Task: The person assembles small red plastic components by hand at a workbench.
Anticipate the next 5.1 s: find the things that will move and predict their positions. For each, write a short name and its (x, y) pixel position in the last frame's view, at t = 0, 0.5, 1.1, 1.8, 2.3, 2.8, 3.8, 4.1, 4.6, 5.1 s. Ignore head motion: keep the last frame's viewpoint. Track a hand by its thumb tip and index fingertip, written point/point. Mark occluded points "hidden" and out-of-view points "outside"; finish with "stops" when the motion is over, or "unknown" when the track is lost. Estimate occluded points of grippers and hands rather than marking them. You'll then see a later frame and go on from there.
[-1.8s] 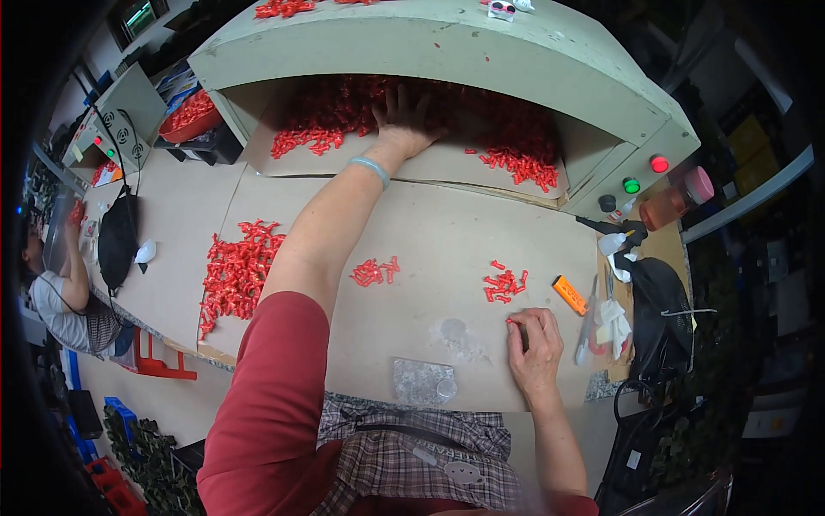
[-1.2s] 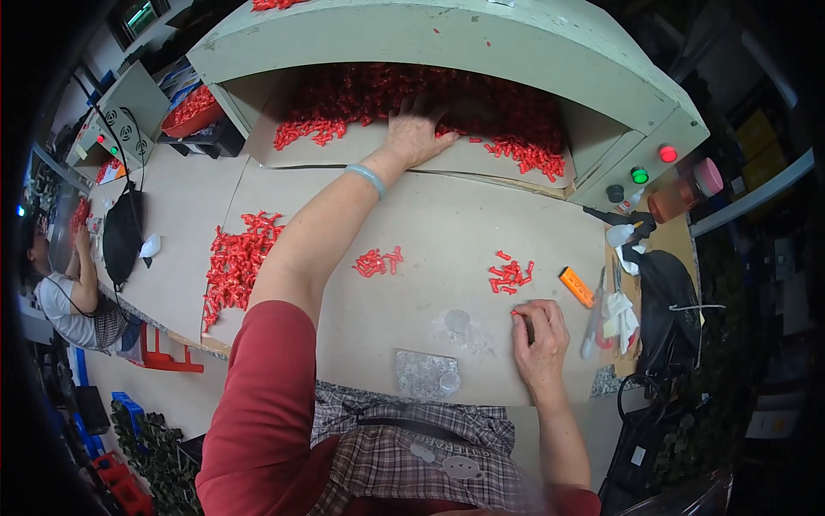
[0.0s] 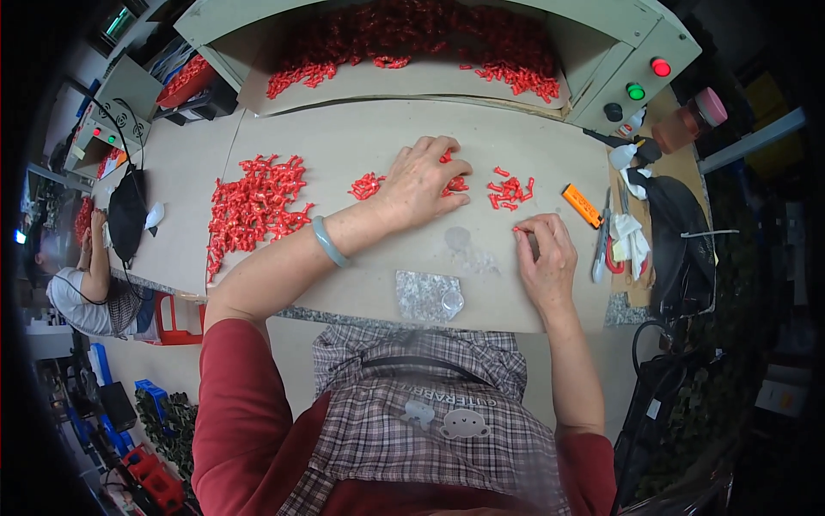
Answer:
handful of red plastic toy bodies: (452, 175) (435, 184) stops
red plastic toy body: hidden hidden (432, 213) (393, 274) (406, 313) (410, 315) (414, 317) (414, 317) (424, 318) (428, 323)
small red plastic toy leg: (516, 228) (515, 227) (520, 226) (498, 280) (484, 295) (482, 297) (471, 300) (470, 303) (464, 313) (441, 328)
left hand: (458, 194)/(466, 169) (415, 150)/(428, 130) (422, 218)/(424, 206) (393, 284)/(397, 261) (405, 319)/(417, 298) (410, 327)/(423, 297) (411, 323)/(424, 302) (411, 325)/(423, 302) (418, 328)/(430, 304) (421, 333)/(428, 307)
right hand: (522, 234)/(527, 231) (523, 233)/(526, 228) (524, 230)/(528, 226) (503, 284)/(497, 276) (488, 295)/(484, 288) (486, 297)/(481, 291) (479, 300)/(476, 292) (479, 303)/(474, 297) (471, 318)/(466, 303) (448, 334)/(446, 323)

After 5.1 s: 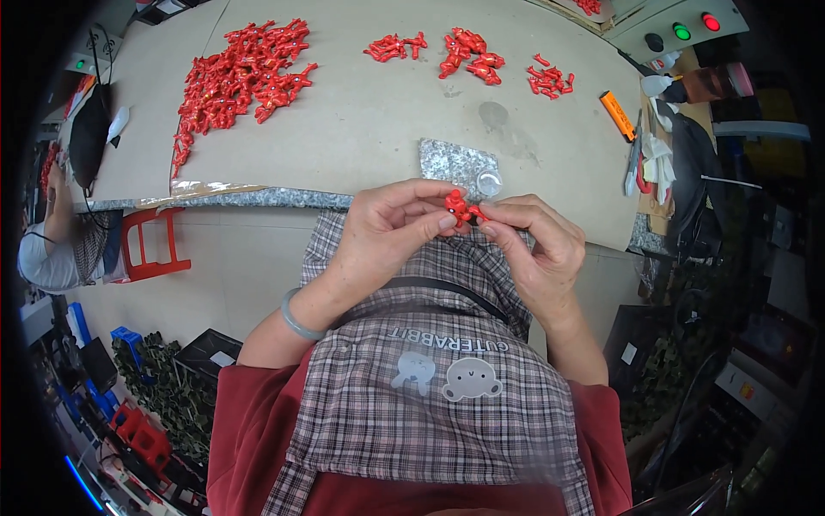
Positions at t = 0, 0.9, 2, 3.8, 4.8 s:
red plastic toy body: (458, 208) (457, 217) (456, 238) (452, 242) (449, 230)
small red plastic toy leg: (478, 213) (470, 226) (468, 249) (464, 251) (465, 233)
left hand: (450, 219)/(458, 188) (449, 222)/(461, 201) (449, 238)/(459, 222) (443, 243)/(453, 226) (442, 241)/(452, 217)
right hand: (485, 221)/(486, 206) (466, 235)/(477, 219) (462, 252)/(476, 240) (457, 258)/(470, 244) (469, 240)/(475, 221)

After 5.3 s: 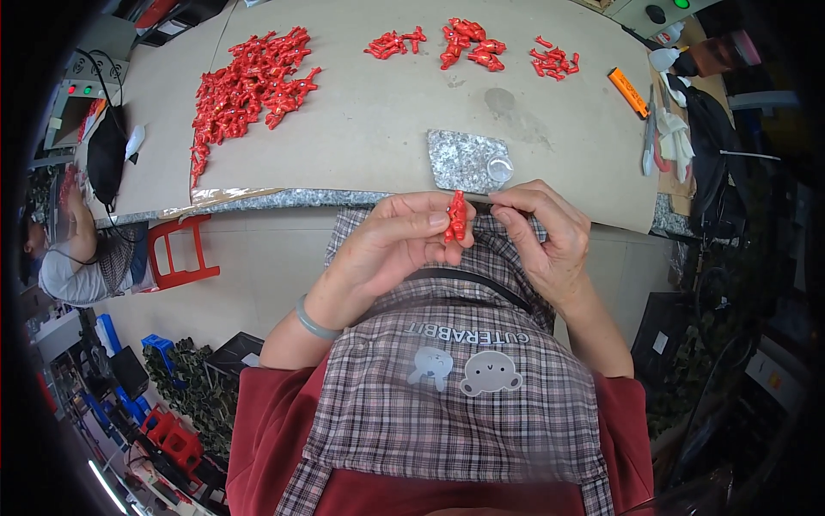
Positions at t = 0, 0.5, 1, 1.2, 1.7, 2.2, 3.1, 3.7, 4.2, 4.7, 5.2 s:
red plastic toy body: (456, 217) (460, 222) (457, 215) (454, 211) (419, 188) (405, 187) (423, 191) (441, 205) (442, 209) (449, 214) (451, 214)
small red plastic toy leg: hidden hidden hidden hidden hidden (432, 39) (522, 156) (514, 172) (515, 176) stops
left hand: (439, 213)/(469, 208) (443, 221)/(456, 198) (441, 214)/(453, 193) (443, 216)/(450, 194) (422, 209)/(417, 161) (413, 212)/(417, 166) (437, 207)/(448, 188) (445, 219)/(454, 198) (449, 223)/(455, 203) (454, 230)/(460, 208) (458, 234)/(463, 207)
right hand: (495, 213)/(497, 193) (468, 247)/(481, 206) (464, 231)/(473, 206) (465, 229)/(467, 203) (455, 47)/(437, 34) (443, 32)/(436, 22) (529, 159)/(519, 146) (527, 172)/(520, 163) (525, 175)/(519, 166) (526, 178)/(512, 167) (527, 172)/(518, 164)

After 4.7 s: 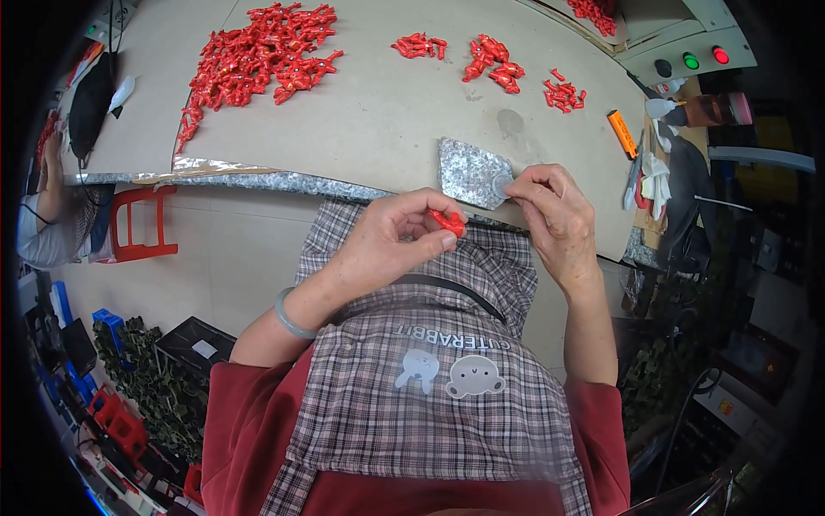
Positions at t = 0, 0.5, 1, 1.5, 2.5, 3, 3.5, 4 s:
red plastic toy body: (449, 222) (450, 222) (452, 218) (464, 217) (469, 229) stops
small red plastic toy leg: (517, 196) (519, 196) (522, 197) (493, 228) (484, 238) (481, 241) (482, 242) hidden
left hand: (452, 238)/(459, 218) (456, 242)/(462, 217) (455, 234)/(462, 205) (455, 224)/(471, 203) (462, 239)/(476, 208) (464, 244)/(477, 213) stops
right hand: (523, 199)/(514, 186) (526, 192)/(520, 184) (528, 201)/(528, 188) (497, 233)/(501, 222) (476, 241)/(492, 232) stops

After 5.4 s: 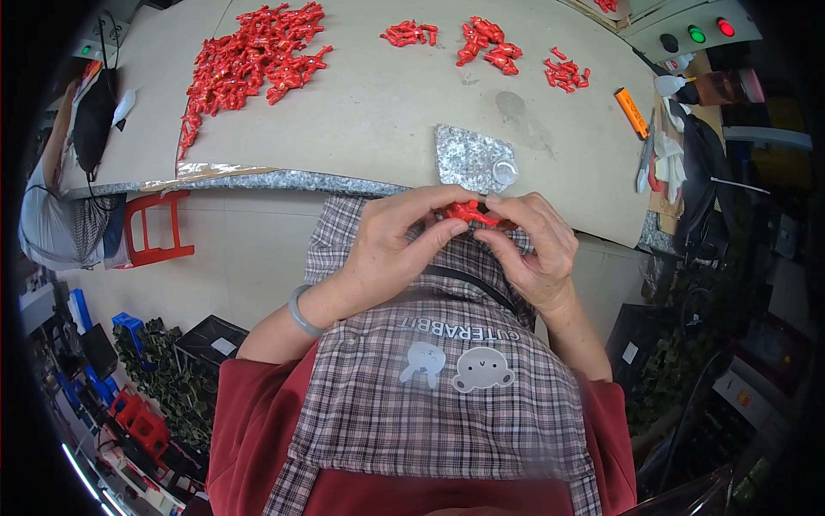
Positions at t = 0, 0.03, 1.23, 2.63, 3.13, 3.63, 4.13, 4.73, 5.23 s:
red plastic toy body: (465, 212) (466, 212) (457, 234) (331, 103) (369, 99) (412, 98) (458, 100) (443, 167) (437, 167)
small red plastic toy leg: (489, 221) (489, 221) (482, 240) (353, 95) hidden hidden hidden hidden hidden
red plastic toy body: hidden hidden hidden hidden hidden hidden (458, 100) (443, 167) (437, 167)
small red plastic toy leg: hidden hidden hidden hidden (562, 115) (568, 123) (540, 158) (515, 178) (516, 175)
left hand: (459, 225)/(468, 194) (459, 225)/(468, 194) (462, 256)/(464, 227) (341, 120)/(331, 94) (302, 60)/(300, 19) (467, 58)/(468, 42) (452, 100)/(467, 83) (431, 159)/(458, 151) (445, 176)/(465, 162)
right hand: (476, 230)/(490, 201) (476, 231)/(491, 200) (478, 241)/(486, 229) (561, 92)/(562, 86) (569, 123)/(567, 112) (574, 128)/(572, 118) (545, 162)/(539, 153) (527, 179)/(522, 170) (533, 180)/(523, 167)

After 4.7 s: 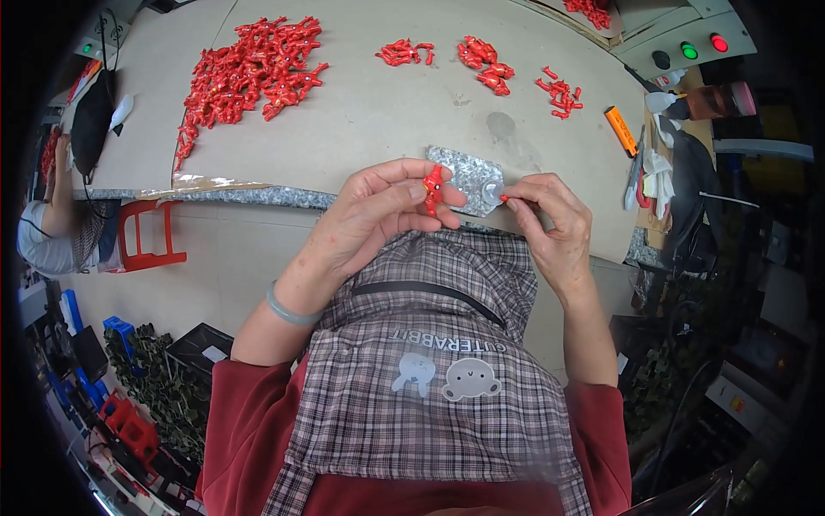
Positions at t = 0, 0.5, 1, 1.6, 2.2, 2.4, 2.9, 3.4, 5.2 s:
red plastic toy body: (433, 188) (427, 188) (448, 197) (459, 207) (459, 212) (463, 212) (459, 216) (459, 217) (447, 240)
red plastic toy body: (433, 188) (427, 188) (448, 197) (459, 207) (459, 212) (463, 212) (459, 216) (459, 217) (447, 240)
small red plastic toy leg: (504, 197) (505, 195) (511, 196) (485, 210) (473, 208) (472, 213) (474, 227) (472, 229) (459, 251)
left hand: (422, 180)/(448, 172) (435, 198)/(455, 183) (445, 205)/(469, 189) (454, 219)/(470, 189) (453, 224)/(468, 191) (453, 217)/(469, 190) (447, 224)/(460, 197) (448, 228)/(455, 203) (434, 243)/(449, 227)
right hand: (515, 199)/(511, 190) (521, 200)/(512, 187) (521, 198)/(515, 187) (491, 215)/(492, 206) (476, 216)/(480, 208) (474, 219)/(481, 210) (470, 232)/(471, 216) (473, 234)/(473, 218) (469, 248)/(462, 239)

